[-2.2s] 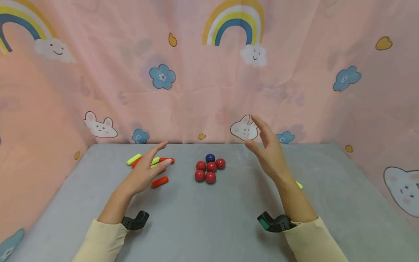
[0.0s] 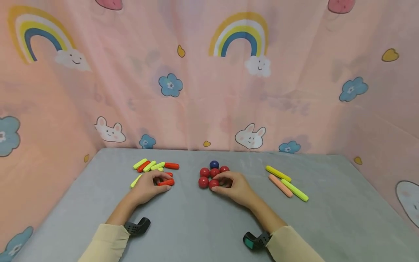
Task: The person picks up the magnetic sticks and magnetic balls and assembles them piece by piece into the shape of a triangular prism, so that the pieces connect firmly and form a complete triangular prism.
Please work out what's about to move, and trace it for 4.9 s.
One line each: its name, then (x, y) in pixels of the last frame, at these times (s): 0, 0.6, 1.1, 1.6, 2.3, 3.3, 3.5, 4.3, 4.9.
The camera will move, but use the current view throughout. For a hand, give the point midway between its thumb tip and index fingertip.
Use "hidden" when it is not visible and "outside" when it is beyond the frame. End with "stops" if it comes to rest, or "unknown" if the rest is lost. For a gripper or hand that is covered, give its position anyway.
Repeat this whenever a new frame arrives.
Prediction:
short red magnetic stick: (166, 183) (167, 183) (168, 180) (169, 178) (181, 178) (210, 175) (210, 175) (214, 176) (219, 174)
red magnetic ball: (214, 185) (215, 185) (216, 185) (216, 183) (219, 179) (225, 171) (224, 171) (227, 177) (232, 177)
left hand: (177, 183) (177, 183) (178, 181) (179, 179) (190, 179) (219, 175) (220, 176) (224, 177) (215, 184)
right hand: (218, 184) (220, 185) (219, 185) (220, 183) (222, 179) (229, 171) (228, 171) stops

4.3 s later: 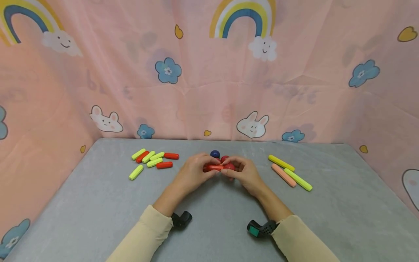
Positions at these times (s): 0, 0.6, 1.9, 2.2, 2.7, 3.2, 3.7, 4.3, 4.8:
short red magnetic stick: (215, 167) (220, 166) (218, 174) (221, 174) (222, 173) (225, 175) (227, 177) stops
short red magnetic stick: (164, 165) (164, 165) (164, 165) (164, 165) (164, 165) (166, 167) (167, 169) (179, 166) (205, 168)
red magnetic ball: (229, 168) (234, 168) (234, 176) hidden hidden hidden (237, 185) stops
red magnetic ball: hidden (204, 173) (208, 172) (209, 173) (213, 172) (215, 169) (217, 166) (218, 165) (219, 163)
left hand: (225, 168) (216, 175) (219, 171) (221, 173) (220, 170) (182, 161) (175, 170) (188, 167) (214, 169)
right hand: (227, 167) (230, 166) (223, 172) (221, 173) (222, 171) (224, 168) (225, 164) (227, 162) (228, 161)

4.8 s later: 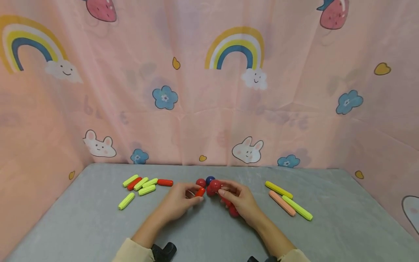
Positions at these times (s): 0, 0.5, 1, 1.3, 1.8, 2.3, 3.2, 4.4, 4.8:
short red magnetic stick: (226, 202) (226, 201) (226, 202) (225, 201) (225, 201) (224, 203) (232, 199) (238, 196) (238, 197)
short red magnetic stick: (200, 193) (207, 195) (207, 196) (207, 196) (207, 196) (207, 195) (214, 187) (223, 182) (224, 182)
red magnetic ball: (215, 187) (215, 186) (214, 185) (214, 185) (213, 186) (213, 186) (227, 180) (237, 179) (238, 179)
left hand: (209, 193) (215, 196) (215, 198) (215, 198) (215, 198) (215, 198) (206, 186) (213, 186) (218, 186)
right hand: (224, 185) (224, 185) (223, 185) (223, 185) (221, 186) (220, 186) (229, 179) (236, 176) (236, 177)

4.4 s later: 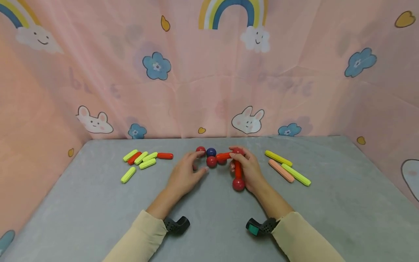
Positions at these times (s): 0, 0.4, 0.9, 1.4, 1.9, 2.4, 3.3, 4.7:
short red magnetic stick: (238, 170) (238, 170) (238, 171) (237, 171) (236, 174) (227, 181) stops
red magnetic ball: (238, 184) (238, 184) (238, 185) (237, 185) (237, 186) (222, 195) stops
red magnetic ball: (237, 153) (237, 153) (237, 153) (236, 154) (236, 154) (232, 164) hidden hidden
red magnetic ball: (211, 162) (211, 161) (208, 159) (208, 159) (208, 159) (206, 155) (209, 152) (210, 151)
left hand: (213, 161) (218, 161) (217, 158) (215, 157) (215, 158) (214, 153) (175, 155) (173, 147)
right hand: (236, 150) (236, 151) (236, 152) (234, 151) (232, 154) (224, 160) (226, 157) (227, 157)

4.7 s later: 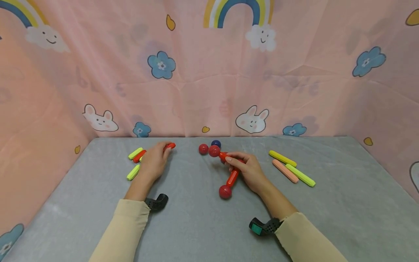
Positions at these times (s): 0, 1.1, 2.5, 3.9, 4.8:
short red magnetic stick: (232, 178) (232, 177) (230, 173) (220, 186) (219, 184)
short red magnetic stick: (223, 156) (224, 155) (229, 155) (226, 174) (229, 174)
short red magnetic stick: (170, 146) (209, 158) (220, 162) (213, 174) (216, 170)
red magnetic ball: (225, 192) (224, 190) (219, 179) (205, 187) (204, 177)
red magnetic ball: (214, 151) (216, 148) (223, 148) (217, 163) (226, 162)
left hand: (177, 146) (218, 160) (228, 174) (218, 172) (219, 175)
right hand: (231, 157) (232, 155) (238, 151) (231, 168) (275, 145)

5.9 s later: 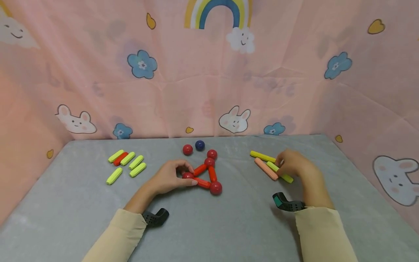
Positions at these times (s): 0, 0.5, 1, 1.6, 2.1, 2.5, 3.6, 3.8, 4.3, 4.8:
red magnetic ball: (188, 178) (188, 190) stops
short neon yellow magnetic stick: (137, 170) (137, 170) hidden hidden (205, 156) stops
short neon yellow magnetic stick: (136, 162) (136, 162) (136, 162) (136, 162) (136, 162) (136, 162) (138, 158) (138, 158) (151, 161) (190, 178)
left hand: (201, 176) (198, 172) (180, 161) unknown
right hand: (281, 172) (277, 164) (235, 160) (209, 169) (210, 168) (214, 161) (221, 157) (218, 161) (214, 171) (215, 170)

